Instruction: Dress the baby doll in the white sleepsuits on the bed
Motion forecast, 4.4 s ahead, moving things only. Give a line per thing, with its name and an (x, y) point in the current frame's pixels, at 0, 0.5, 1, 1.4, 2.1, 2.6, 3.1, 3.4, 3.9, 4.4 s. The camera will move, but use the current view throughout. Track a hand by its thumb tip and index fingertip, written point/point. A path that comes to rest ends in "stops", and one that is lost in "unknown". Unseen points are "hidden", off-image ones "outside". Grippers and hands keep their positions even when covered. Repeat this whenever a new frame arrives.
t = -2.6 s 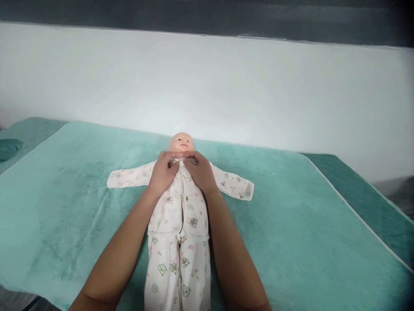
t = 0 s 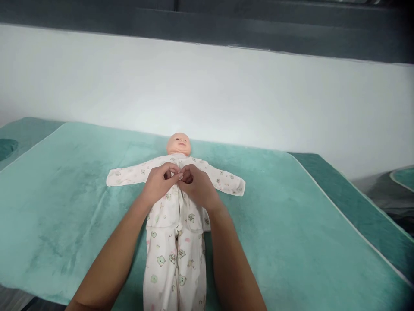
left hand: (180, 174)/(179, 173) (178, 179)/(175, 183) (178, 196)/(172, 199) (178, 190)/(173, 197) (178, 190)/(172, 195) (182, 193)/(177, 196) (178, 193)/(175, 185) (176, 204)/(179, 202) (148, 227)/(152, 230) (111, 184)/(112, 171)
right hand: (178, 180)/(181, 177) (178, 183)/(189, 191) (178, 196)/(186, 203) (180, 192)/(185, 199) (182, 187)/(182, 198) (177, 197)/(181, 192) (176, 199)/(183, 191) (182, 191)/(184, 189) (193, 227)/(198, 200) (236, 186)/(241, 182)

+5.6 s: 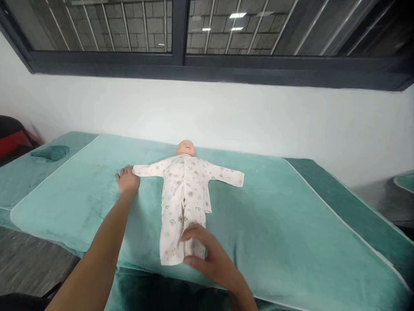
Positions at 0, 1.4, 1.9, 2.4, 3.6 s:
left hand: (131, 173)/(129, 166) (133, 174)/(135, 169) (146, 178)/(149, 178) (172, 182)/(173, 176) (64, 207)/(71, 200)
right hand: (180, 257)/(178, 242) (201, 181)/(202, 174) (204, 181)/(202, 190) (203, 182)/(199, 181) (299, 229)/(299, 215)

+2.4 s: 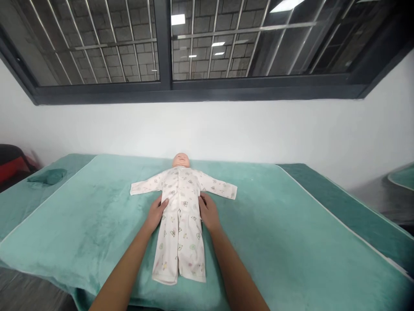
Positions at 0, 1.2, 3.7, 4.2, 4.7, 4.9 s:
left hand: (168, 197)/(169, 191) (58, 234)/(66, 224) unknown
right hand: (199, 195)/(195, 194) (303, 239)/(301, 223) unknown

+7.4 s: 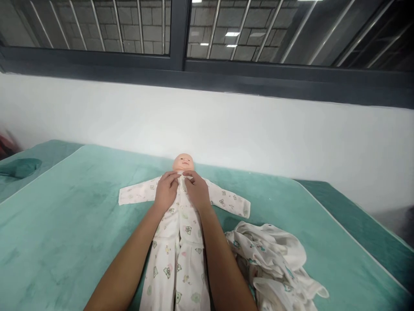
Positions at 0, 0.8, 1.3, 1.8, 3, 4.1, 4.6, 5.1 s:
white printed baby shirt: (180, 206) (182, 205) (182, 205) (182, 205) (166, 208) (151, 215) stops
left hand: (175, 179)/(183, 176) (177, 180)/(182, 178) (180, 188)/(183, 189) (182, 190)/(183, 190) (173, 190)/(164, 195) (157, 182)/(161, 176) (151, 180)/(154, 178) (151, 181)/(155, 177)
right hand: (188, 179)/(183, 175) (193, 174)/(190, 171) (185, 177)/(181, 182) (187, 177)/(183, 181) (198, 188)/(191, 186) (197, 183)/(194, 178) (186, 178)/(184, 172) (161, 186)/(162, 179)

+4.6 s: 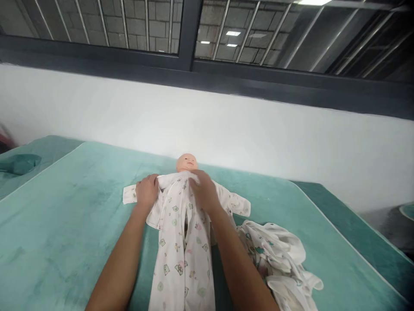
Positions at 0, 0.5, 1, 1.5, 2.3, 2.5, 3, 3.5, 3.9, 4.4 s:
baby doll: (185, 201) (185, 201) (198, 201) (191, 205) (193, 203) (192, 204) (184, 201) (182, 202) (175, 199) (179, 202)
white printed baby shirt: (154, 213) (155, 213) (165, 201) (161, 213) (217, 211) (220, 216) (218, 212) (217, 212) (214, 210) (221, 218)
left hand: (156, 179)/(158, 176) (156, 179)/(159, 176) (148, 178)/(152, 175) (165, 175)/(166, 168) (213, 188)/(214, 189) (217, 192)/(216, 190) (210, 191)/(212, 184) (210, 183)/(212, 183) (199, 175)/(204, 172) (194, 182)/(194, 177)
right hand: (192, 178)/(189, 171) (166, 185)/(166, 178) (187, 174)/(189, 170) (169, 177)/(169, 179) (224, 193)/(220, 180) (224, 189)/(223, 181) (227, 191)/(224, 182) (231, 190)/(229, 183) (235, 190)/(238, 186) (205, 183)/(205, 175)

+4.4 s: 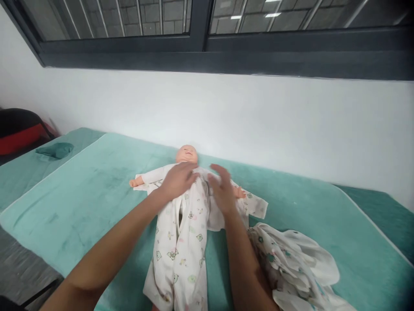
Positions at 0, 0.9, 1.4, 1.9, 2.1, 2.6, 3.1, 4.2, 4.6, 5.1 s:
white printed baby pants: (179, 243) (178, 241) (177, 248) (174, 251) (174, 252) (173, 257) (169, 265) outside outside hidden
left hand: (199, 173)/(200, 169) (174, 181)/(169, 187) (166, 212)/(167, 196) (158, 208)/(157, 207) (163, 222)/(164, 203) (157, 225)/(156, 225) (163, 244)/(158, 237) outside outside outside
right hand: (211, 176)/(212, 168) (192, 182)/(198, 190) (197, 214)/(199, 197) (202, 219)/(200, 207) (195, 226)/(198, 211) (200, 242)/(200, 234) (183, 252)/(189, 251) outside outside outside

